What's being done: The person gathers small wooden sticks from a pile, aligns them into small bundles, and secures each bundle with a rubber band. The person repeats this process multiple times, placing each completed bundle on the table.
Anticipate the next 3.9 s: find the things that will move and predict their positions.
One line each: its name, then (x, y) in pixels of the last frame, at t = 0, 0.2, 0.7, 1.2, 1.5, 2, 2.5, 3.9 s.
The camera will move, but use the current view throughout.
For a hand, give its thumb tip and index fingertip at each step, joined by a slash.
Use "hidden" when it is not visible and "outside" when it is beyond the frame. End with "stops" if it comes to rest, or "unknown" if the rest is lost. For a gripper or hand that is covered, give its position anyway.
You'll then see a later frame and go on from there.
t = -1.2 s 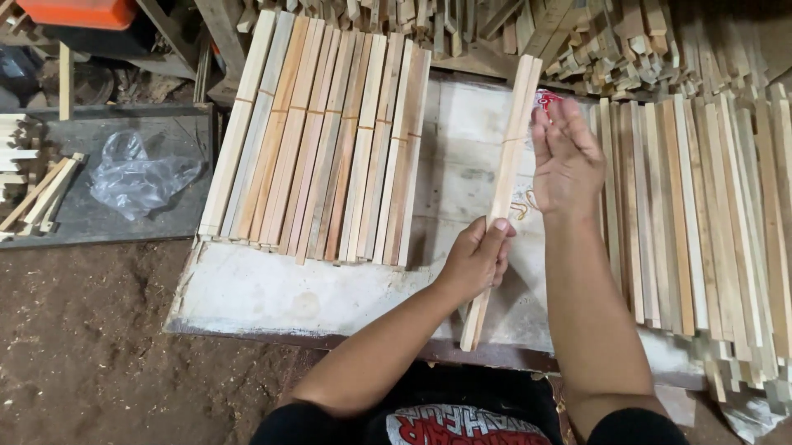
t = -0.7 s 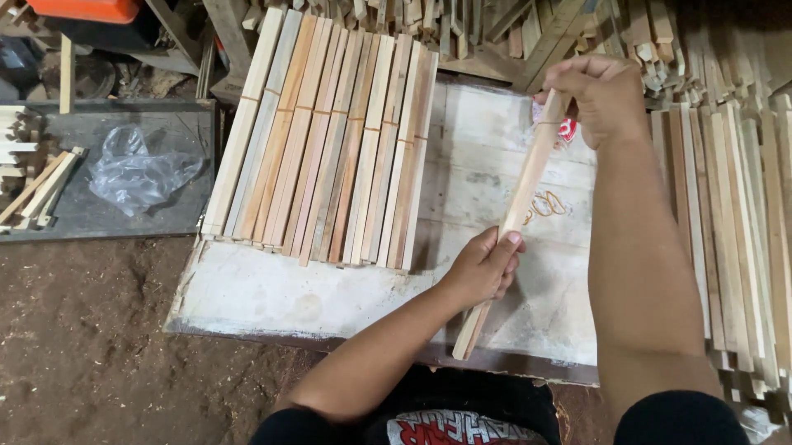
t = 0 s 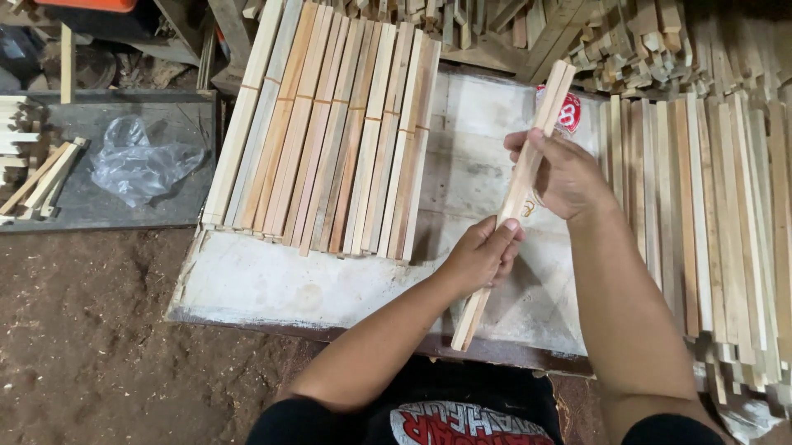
rubber-banded bundle of wooden sticks: (514, 203) (516, 206) (509, 206) (530, 179) (541, 180) (526, 184) (440, 156) (415, 133)
left hand: (512, 220)/(522, 241) (514, 223)/(522, 244) (509, 219)/(515, 239) (511, 241)/(510, 257) (510, 243)/(515, 264) (501, 242)/(509, 265) (433, 275)/(413, 242) (423, 248)/(412, 215)
right hand: (537, 129)/(518, 137) (564, 100)/(535, 109) (540, 121)/(518, 130) (538, 156)/(518, 162) (566, 142)/(541, 145) (543, 142)/(527, 149) (443, 112)/(451, 118) (415, 117)/(434, 98)

